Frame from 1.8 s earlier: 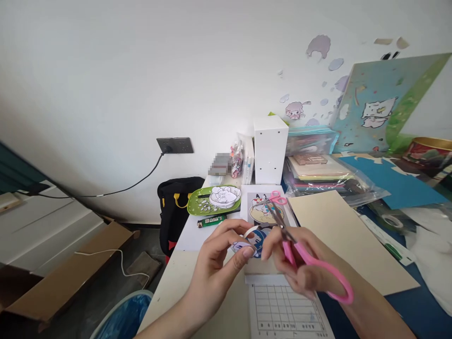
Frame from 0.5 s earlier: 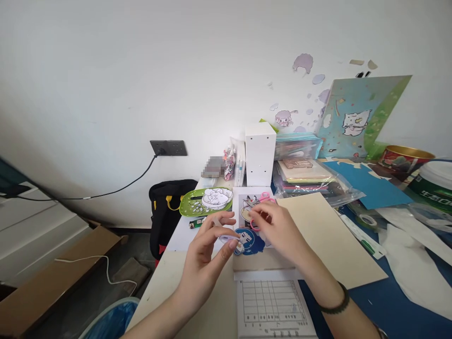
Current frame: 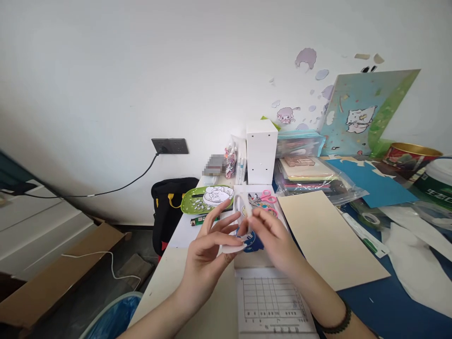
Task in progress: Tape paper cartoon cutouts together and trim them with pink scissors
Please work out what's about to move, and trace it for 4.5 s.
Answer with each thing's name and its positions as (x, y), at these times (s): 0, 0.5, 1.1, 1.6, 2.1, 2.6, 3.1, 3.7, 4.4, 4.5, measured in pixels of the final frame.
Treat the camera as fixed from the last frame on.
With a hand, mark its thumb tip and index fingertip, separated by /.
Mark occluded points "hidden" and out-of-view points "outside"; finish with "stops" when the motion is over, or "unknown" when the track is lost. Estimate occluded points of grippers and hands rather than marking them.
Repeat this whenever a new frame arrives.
thin white tape roll: (242, 211) (242, 225) (247, 224) (246, 231) (263, 245) (237, 273) stops
small white and lilac cartoon cutout: (233, 248) (234, 238) (237, 233) (239, 235) (229, 228) (223, 229) (223, 227) (224, 228) stops
left hand: (238, 244)/(245, 246) (220, 234)/(243, 231) (227, 225)/(231, 235) (234, 228)/(233, 242) (225, 223)/(224, 241) (224, 222)/(224, 236) (223, 222)/(222, 235) (224, 223)/(223, 236) stops
right hand: (247, 218)/(245, 232) (240, 233)/(246, 229) (244, 230)/(255, 230) (256, 212)/(249, 216) (268, 217)/(268, 232) (231, 241)/(235, 260) (234, 237)/(238, 259) (234, 236)/(238, 256) (234, 233)/(242, 257) (234, 233)/(242, 257)

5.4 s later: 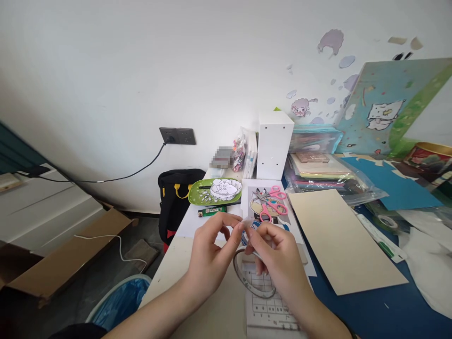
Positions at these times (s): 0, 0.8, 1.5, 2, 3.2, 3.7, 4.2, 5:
large pink-handled scissors: (268, 206) (268, 206) (268, 206) (268, 206) (269, 205) (303, 244) (288, 261) (284, 267)
thin white tape roll: (254, 273) (292, 218) (286, 219) (265, 226) (240, 256) (235, 251) (230, 246) (233, 248)
small white and lilac cartoon cutout: (244, 227) (238, 250) (250, 256) (249, 257) (246, 240) (241, 235) (238, 234) (243, 237)
left hand: (241, 227)/(243, 234) (245, 233)/(248, 257) (251, 246)/(249, 258) (248, 249)/(252, 259) (244, 232)/(250, 240) (241, 233)/(245, 240) (241, 230)/(244, 236) (245, 234)/(249, 242)
right hand: (247, 226)/(257, 252) (276, 250)/(259, 242) (270, 240)/(257, 234) (267, 240)/(256, 226) (269, 209)/(271, 205) (288, 275)/(285, 245) (292, 293)/(279, 290) (284, 293)/(269, 291)

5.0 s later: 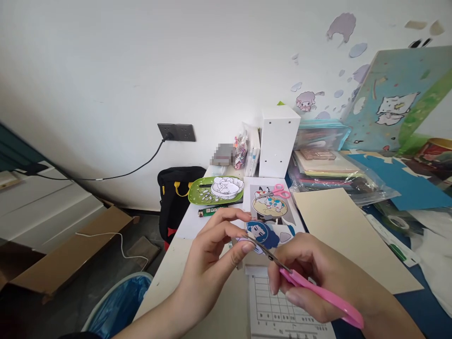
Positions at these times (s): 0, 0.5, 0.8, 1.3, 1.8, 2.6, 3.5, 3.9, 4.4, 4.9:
large pink-handled scissors: (293, 277) (291, 276) (290, 274) (290, 273) (299, 261) (275, 203) (292, 209) stops
thin white tape roll: (237, 255) (235, 255) (235, 255) (234, 254) (234, 241) (238, 262) (254, 265) (259, 245) (264, 224) (259, 226)
small white and lilac cartoon cutout: (247, 243) (248, 243) (248, 242) (247, 242) (254, 247) (248, 245) (248, 260) (261, 269) (239, 242) (252, 234)
left hand: (250, 239)/(254, 249) (252, 241)/(253, 253) (252, 238)/(252, 253) (251, 240)/(251, 253) (262, 245)/(261, 256) (252, 241)/(254, 254) (244, 252)/(251, 266) (258, 264)/(265, 278) (241, 235)/(250, 246) (232, 229)/(241, 223)
right hand: (293, 304)/(276, 301) (291, 303)/(275, 299) (294, 302)/(277, 300) (295, 300)/(277, 300) (288, 297)/(279, 278) (276, 211)/(271, 207) (227, 270)/(235, 252) (237, 255)/(239, 247) (272, 221)/(267, 230) (260, 228)/(258, 238)

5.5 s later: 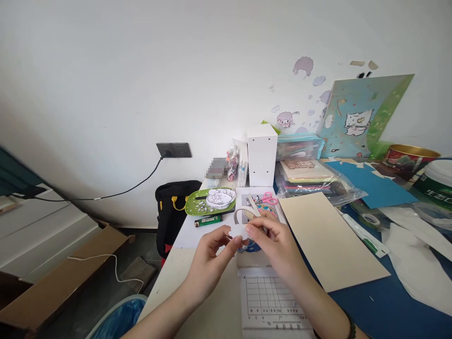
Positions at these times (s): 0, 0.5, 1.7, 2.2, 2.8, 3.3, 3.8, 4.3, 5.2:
thin white tape roll: (247, 224) (251, 228) (260, 231) (236, 259) (248, 268) (258, 275) (252, 272) (252, 272) (255, 265)
small white and lilac cartoon cutout: (238, 232) (241, 238) (230, 222) (230, 223) (236, 227) (231, 226) (234, 231) (235, 231) (237, 234)
left hand: (242, 237)/(238, 248) (242, 234)/(238, 241) (230, 223)/(230, 236) (229, 223)/(223, 237) (240, 231)/(237, 240) (232, 226)/(228, 236) (236, 232)/(228, 245) (236, 233)/(229, 246) (237, 242)/(237, 241)
right hand: (247, 225)/(245, 235) (252, 220)/(253, 224) (274, 211)/(272, 216) (244, 264)/(246, 259) (237, 269)/(237, 267) (243, 242)/(257, 254) (240, 238)/(251, 252) (240, 238)/(252, 252) (244, 241)/(253, 252)

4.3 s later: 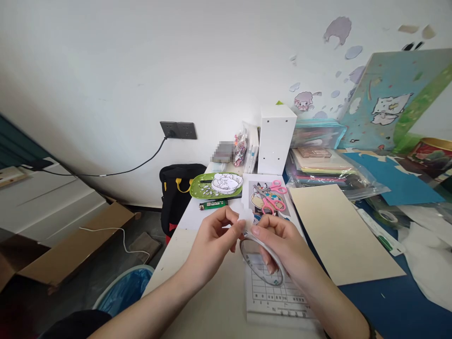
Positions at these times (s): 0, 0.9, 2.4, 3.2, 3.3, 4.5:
large pink-handled scissors: (269, 201) (269, 201) (269, 201) (269, 201) (269, 201) (298, 250)
thin white tape roll: (261, 261) (266, 255) hidden (249, 218) (246, 216) (239, 217)
small white and lilac cartoon cutout: (244, 218) (247, 220) (246, 239) (242, 227) (241, 224) (244, 221)
left hand: (246, 219)/(237, 232) (247, 229)/(247, 228) (247, 226)/(251, 236) (240, 215)/(252, 218) (238, 214)/(251, 215) (243, 216)/(245, 221)
right hand: (250, 225)/(262, 240) (255, 229)/(263, 240) (268, 239)/(252, 224) (264, 220)/(259, 200) (280, 202)/(272, 197) (307, 309)/(284, 271)

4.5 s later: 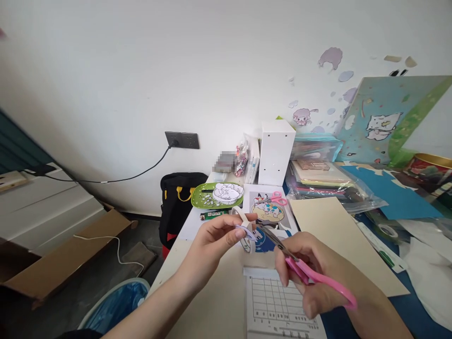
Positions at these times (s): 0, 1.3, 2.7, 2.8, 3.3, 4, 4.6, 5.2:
large pink-handled scissors: (300, 264) (283, 268) (285, 270) (285, 271) (285, 271) (286, 272) (289, 274) (287, 267)
small white and lilac cartoon cutout: (247, 233) (251, 245) stops
left hand: (246, 228)/(248, 233) (251, 237)/(247, 245) (251, 241)/(250, 247) (251, 242)/(251, 247) stops
right hand: (310, 324)/(286, 285) (274, 299)/(279, 292) (286, 297)/(275, 299) (286, 298)/(275, 300) (292, 299)/(275, 302) (290, 299)/(273, 303) (293, 303)/(275, 302) (280, 303)/(273, 291)

